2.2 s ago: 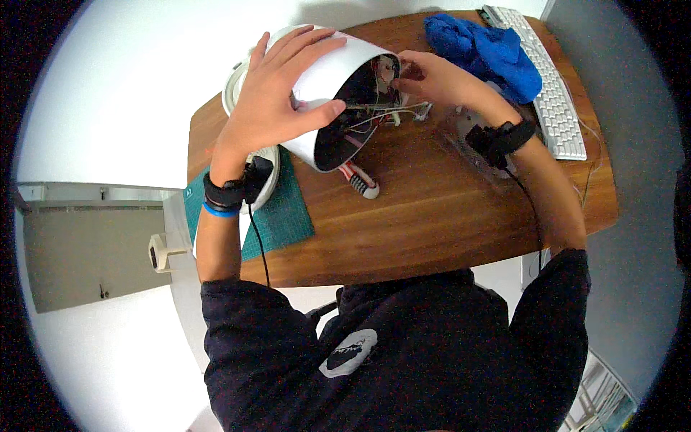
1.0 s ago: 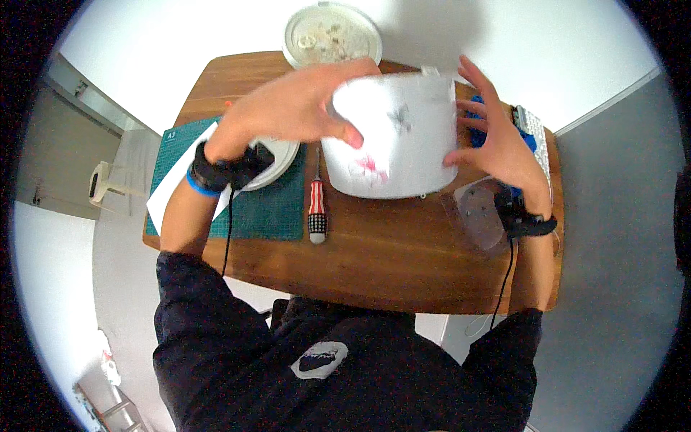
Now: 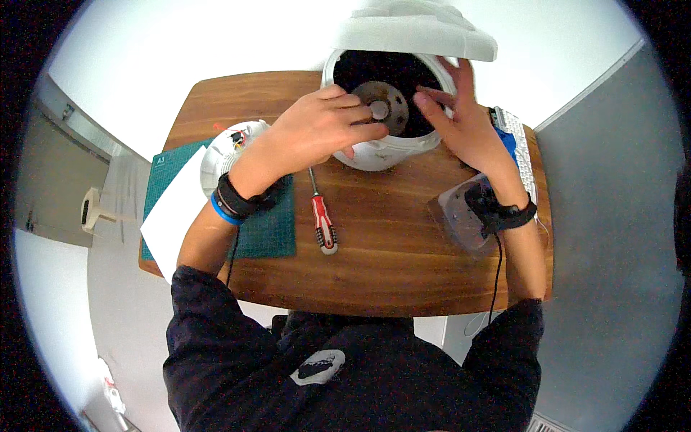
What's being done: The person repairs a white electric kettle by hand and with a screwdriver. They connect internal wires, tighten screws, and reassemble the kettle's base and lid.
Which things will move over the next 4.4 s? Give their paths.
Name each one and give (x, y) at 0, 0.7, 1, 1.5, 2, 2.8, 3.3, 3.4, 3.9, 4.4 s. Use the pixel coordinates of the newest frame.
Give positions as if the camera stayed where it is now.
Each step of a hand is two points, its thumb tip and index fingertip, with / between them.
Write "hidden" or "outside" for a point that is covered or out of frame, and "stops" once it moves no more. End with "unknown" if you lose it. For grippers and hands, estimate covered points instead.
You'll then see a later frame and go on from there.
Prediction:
white kettle body with flower print and hinged lid: (389, 108) (404, 138) (411, 150) (405, 160) (405, 152) (412, 149) (405, 156) (405, 148) (399, 139) (393, 132)
left hand: (356, 146)/(379, 130) (377, 170)/(398, 169) (374, 174)/(404, 163) (357, 106)/(378, 122) (364, 98)/(387, 113) (382, 96)/(396, 114) (376, 103)/(390, 104) (370, 110)/(385, 103) (389, 164)/(382, 104) (368, 143)/(365, 102)

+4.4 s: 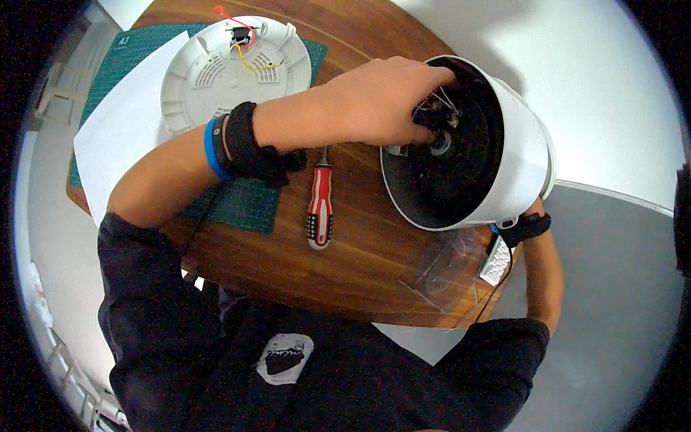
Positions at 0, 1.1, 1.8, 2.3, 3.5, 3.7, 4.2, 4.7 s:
white kettle body with flower print and hinged lid: (466, 144) (470, 149) (471, 154) (468, 158) (455, 136) (452, 120) (453, 115) (447, 99)
left hand: (426, 133)/(448, 82) (438, 131)/(451, 102) (434, 137)/(443, 107) (433, 137)/(455, 111) (429, 89)/(436, 76) (418, 82)/(417, 73) (419, 85)/(423, 71) (402, 101)/(403, 89)

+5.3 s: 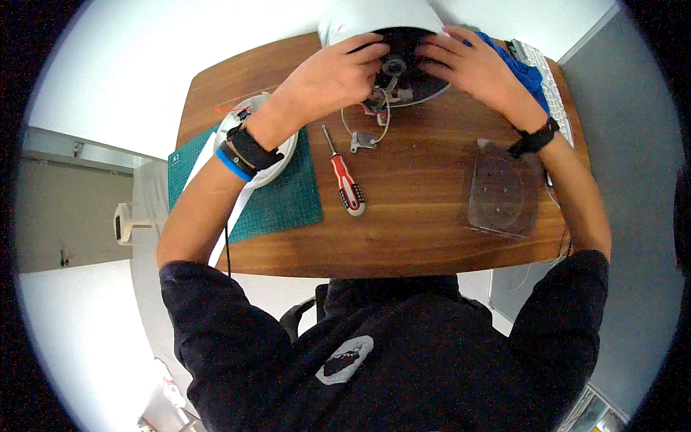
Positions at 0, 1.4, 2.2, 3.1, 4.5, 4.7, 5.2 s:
white kettle body with flower print and hinged lid: (387, 45) (356, 49) (351, 50) (349, 53) (364, 55) (364, 60) (352, 73)
left hand: (353, 82)/(361, 71) (351, 108)/(365, 95) (364, 117)/(375, 111) (380, 133)/(374, 131) (331, 116)/(323, 111) (294, 122)/(289, 119) (338, 156)/(339, 143)
right hand: (444, 73)/(424, 62) (402, 91)/(395, 90) (402, 70)/(405, 71) (404, 51)/(412, 53) (425, 48)/(423, 39) (426, 47)/(421, 37) (507, 122)/(510, 114)

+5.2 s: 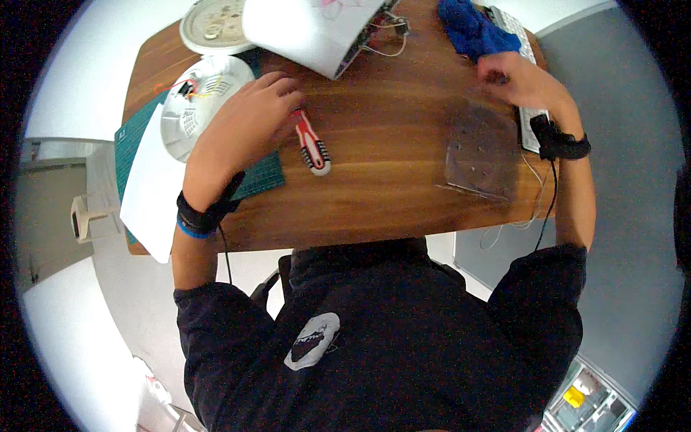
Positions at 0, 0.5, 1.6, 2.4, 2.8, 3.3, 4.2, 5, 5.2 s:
white kettle body with flower print and hinged lid: (315, 27) (315, 27) (346, 10) (311, 13) (322, 9) (332, 8) (321, 30) (320, 35) (319, 42)
clear plastic screw tray: (479, 151) (477, 149) (476, 107) stops
left hand: (294, 116)/(296, 102) (351, 124)/(360, 113) (376, 2)/outside outside outside outside (322, 97)/(307, 67) (332, 98)/(311, 89) (333, 96)/(308, 90)
right hand: (480, 87)/(483, 80) (462, 148)/(459, 139) (450, 54)/(461, 49) (357, 17)/(370, 19) (379, 22)/(388, 23) (388, 29)/(398, 27) (369, 68)/(374, 71) (367, 78)/(371, 86) (363, 80)/(368, 90)

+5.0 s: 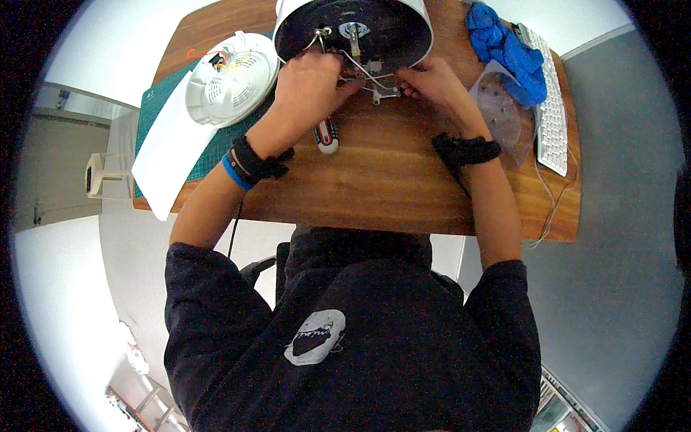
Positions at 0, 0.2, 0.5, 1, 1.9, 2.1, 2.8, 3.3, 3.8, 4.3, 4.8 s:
left hand: (358, 83)/(338, 72) (359, 81)/(335, 73) (354, 84)/(343, 76) (361, 83)/(350, 75) (357, 82)/(352, 75) (358, 84)/(347, 77) (346, 83)/(352, 76) (327, 87)/(349, 74) (323, 89)/(347, 75) stops
right hand: (395, 71)/(397, 80) (390, 71)/(395, 83) (391, 72)/(396, 83) (389, 93)/(401, 85) (393, 62)/(386, 57) (397, 68)/(384, 60) (393, 66)/(388, 59) (394, 75)/(383, 62) stops

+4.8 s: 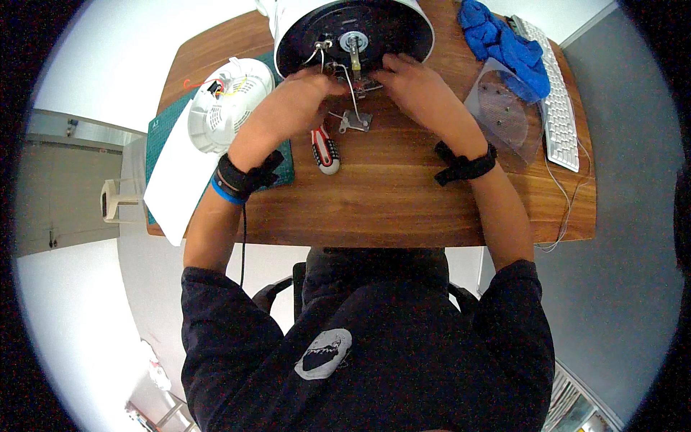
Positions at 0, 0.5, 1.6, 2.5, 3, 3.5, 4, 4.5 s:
white kettle body with flower print and hinged lid: (352, 30) (352, 30) (351, 29) (346, 20) (351, 19) (349, 20) (347, 17) (355, 20)
left hand: (319, 109)/(346, 88) (320, 107)/(348, 91) (334, 119)/(350, 108) (331, 34)/outside (343, 19)/outside (352, 31)/outside (348, 34)/outside outside
right hand: (390, 84)/(378, 76) (387, 84)/(381, 76) (402, 101)/(402, 91) (416, 33)/(437, 26) (386, 121)/(388, 110) (411, 79)/(407, 66) (416, 63)/(413, 53) (410, 98)/(409, 72)

